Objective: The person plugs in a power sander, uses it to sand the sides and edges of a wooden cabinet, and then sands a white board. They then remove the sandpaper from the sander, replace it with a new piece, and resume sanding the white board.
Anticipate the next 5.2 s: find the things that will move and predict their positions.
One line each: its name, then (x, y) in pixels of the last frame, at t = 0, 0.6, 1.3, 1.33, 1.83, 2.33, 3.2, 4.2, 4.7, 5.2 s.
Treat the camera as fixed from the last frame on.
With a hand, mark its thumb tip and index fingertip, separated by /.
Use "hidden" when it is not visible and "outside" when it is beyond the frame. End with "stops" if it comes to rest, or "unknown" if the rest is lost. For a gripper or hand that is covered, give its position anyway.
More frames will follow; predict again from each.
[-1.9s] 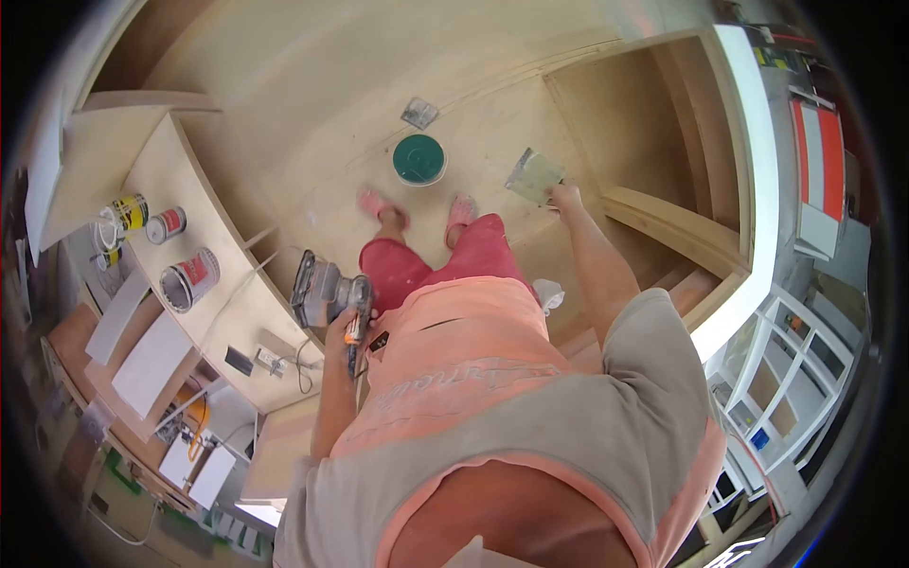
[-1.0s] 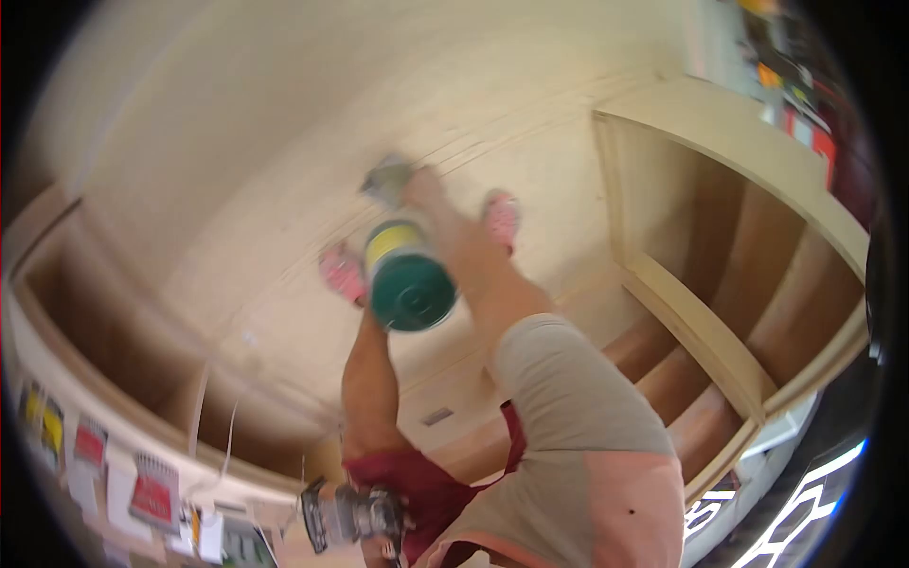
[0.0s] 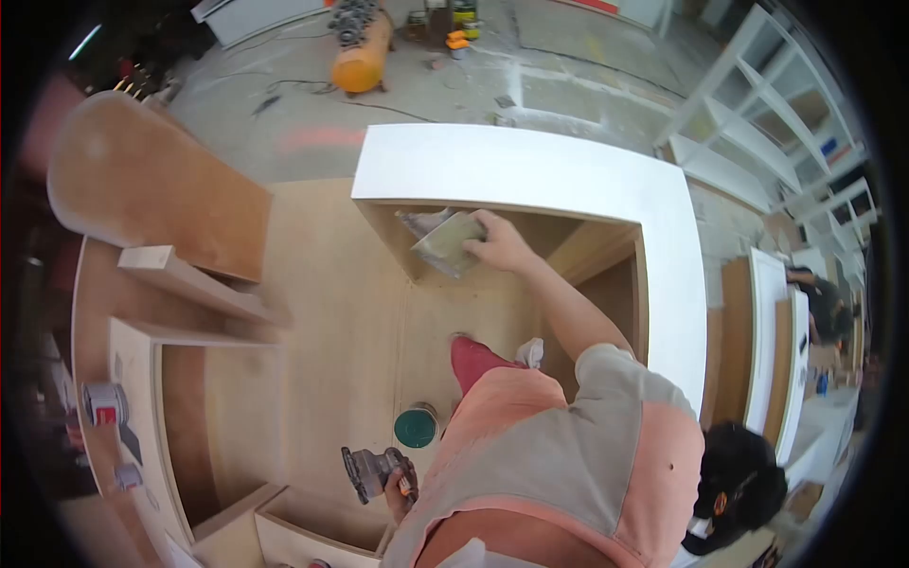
gray and orange power sander: (376, 471) (379, 468) (399, 470) (398, 469) (399, 468) (400, 472) hidden (394, 426) (384, 443) (408, 420)
worn green-backed sandpaper sheet: (450, 243) (489, 107) (495, 118) (496, 117) (497, 116) hidden hidden hidden hidden hidden
worn gray sandpaper sheet: (425, 223) (468, 91) (475, 82) (474, 83) (469, 92) hidden hidden hidden hidden hidden
worn green-backed sandpaper sheet: hidden hidden hidden hidden hidden hidden hidden (369, 417) (361, 442) (387, 410)
left hand: (398, 476)/(401, 465) (392, 450)/(393, 447) (403, 453)/(407, 450) stops
right hand: (467, 243)/(467, 223) (497, 101)/(489, 96) (504, 111)/(498, 110) (504, 111)/(499, 110) (504, 106)/(493, 104) (445, 19)/(450, 12) unknown

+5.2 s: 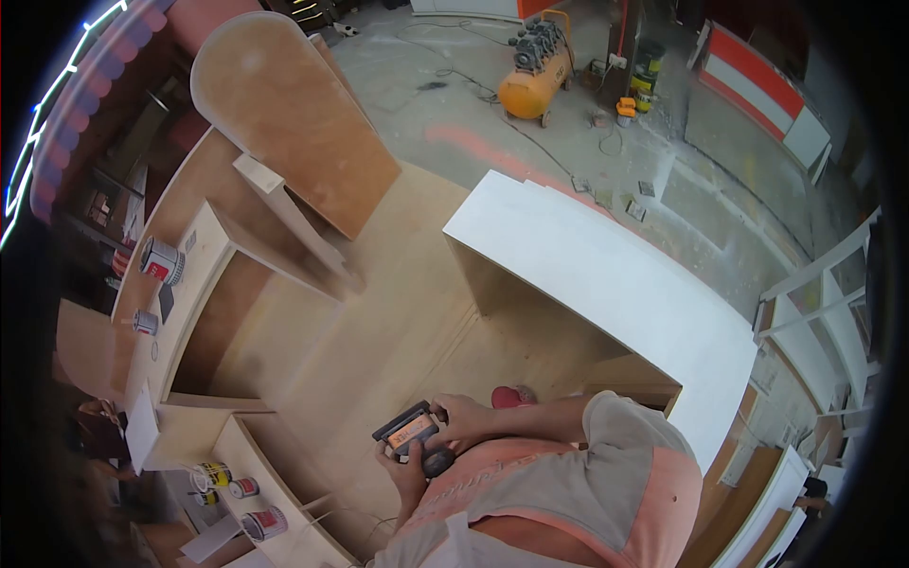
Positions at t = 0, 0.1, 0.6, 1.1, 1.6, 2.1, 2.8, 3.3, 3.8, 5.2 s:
gray and orange power sander: (412, 436) (416, 434) (436, 428) (446, 421) (437, 420) (434, 423) (425, 416) (416, 437) (360, 407) (429, 420)
worn green-backed sandpaper sheet: (401, 419) (405, 416) (426, 409) (440, 400) (433, 400) (431, 402) (423, 392) (413, 403) (348, 385) (423, 399)
left hand: (413, 443)/(384, 439) (415, 441)/(387, 437) (433, 430)/(411, 424) (444, 426)/(423, 414) (436, 428)/(414, 415) (432, 429)/(409, 419) (437, 431)/(406, 403) (387, 449)/(394, 413) (356, 424)/(344, 408) (421, 425)/(407, 411)
right hand: (430, 447)/(437, 416) (434, 445)/(443, 414) (452, 441)/(466, 412) (461, 439)/(479, 411) (455, 441)/(471, 413) (450, 437)/(465, 417) (457, 421)/(465, 414) (445, 442)/(404, 416) (375, 419)/(373, 378) (437, 439)/(457, 409)

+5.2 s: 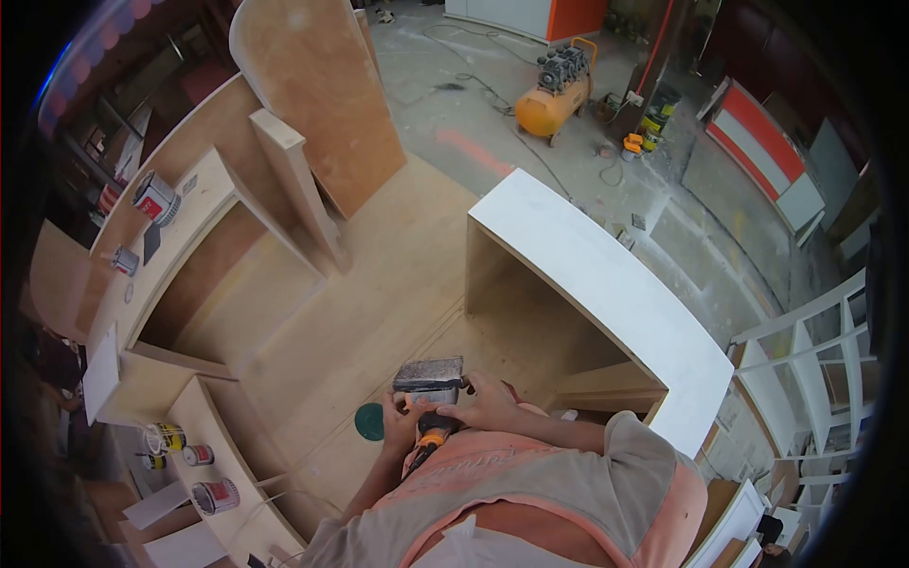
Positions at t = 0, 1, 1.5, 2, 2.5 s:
gray and orange power sander: (432, 395) (478, 383) (503, 397) (441, 385) (407, 404)
worn green-backed sandpaper sheet: (429, 372) (489, 364) (517, 382) (547, 313) (600, 242)
left hand: (423, 399)/(406, 384) (474, 366)/(460, 356) (495, 414)/(496, 372) (451, 409)/(439, 369) (414, 415)/(415, 403)
right hand: (443, 412)/(462, 386) (487, 402)/(500, 396) (521, 401)/(535, 393) (571, 315)/(575, 307) (623, 237)/(625, 215)

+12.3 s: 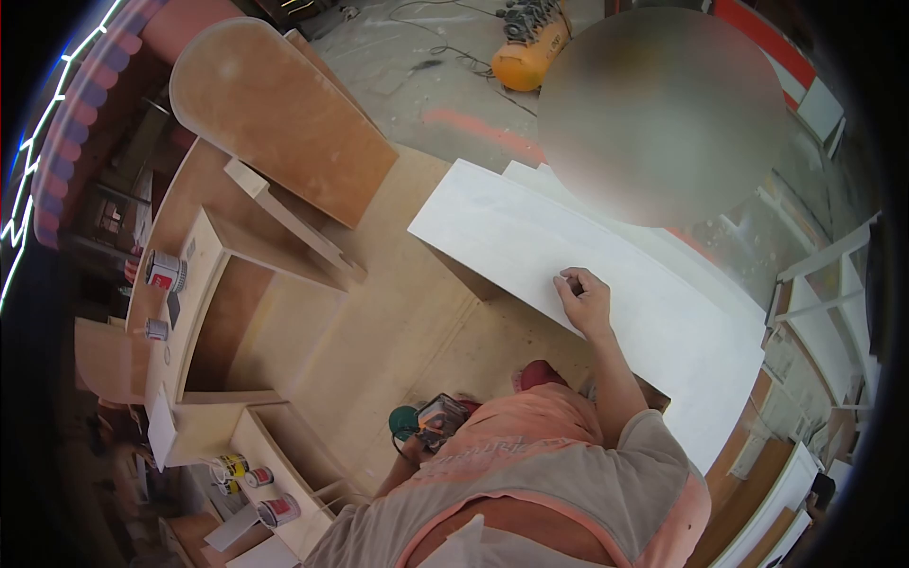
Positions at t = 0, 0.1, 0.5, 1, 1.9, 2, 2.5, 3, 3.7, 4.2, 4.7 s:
gray and orange power sander: hidden hidden hidden (382, 455) (417, 528) (420, 535) (412, 544) (419, 519) (392, 504) (389, 566) outside
new black sandpaper sheet: hidden hidden (318, 563) (318, 563) (318, 563) (318, 563) (318, 563) (318, 563) (334, 560) outside outside
right hand: (560, 280)/(566, 275) (561, 279)/(566, 275) (539, 292)/(543, 290) (400, 367)/(396, 361) (397, 490)/(400, 491) (398, 500)/(400, 501) (366, 516)/(368, 515) (333, 498)/(338, 492) (339, 520)/(344, 515) (332, 552)/(346, 550) outside

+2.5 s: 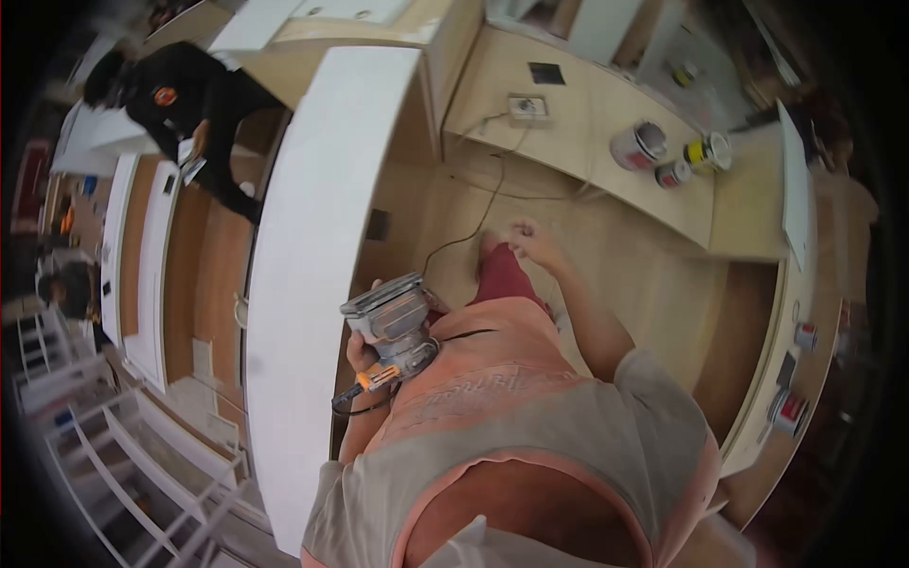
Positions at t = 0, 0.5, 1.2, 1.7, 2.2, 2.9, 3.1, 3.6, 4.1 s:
gray and orange power sander: (393, 327) (420, 323) (477, 285) (410, 238) (265, 289) (254, 324) stops
new black sandpaper sheet: (545, 72) (545, 72) (524, 80) (468, 44) (205, 212) (140, 301) (131, 313) (133, 319) (163, 255)
left hand: (357, 329)/(389, 283) (418, 335)/(430, 315) (484, 289)/(485, 286) (426, 246)/(397, 227) (260, 319)/(250, 258) (253, 326)/(241, 325) (257, 331)/(238, 336) (248, 334)/(231, 334) (257, 363)/(230, 334)
right hand: (507, 233)/(508, 225) (573, 168)/(571, 174) (552, 119)/(550, 128) (531, 109)/(515, 122) (328, 150)/(312, 164) (245, 244)/(241, 257) (242, 258)/(239, 269) (235, 267)/(234, 275) (238, 206)/(238, 204)

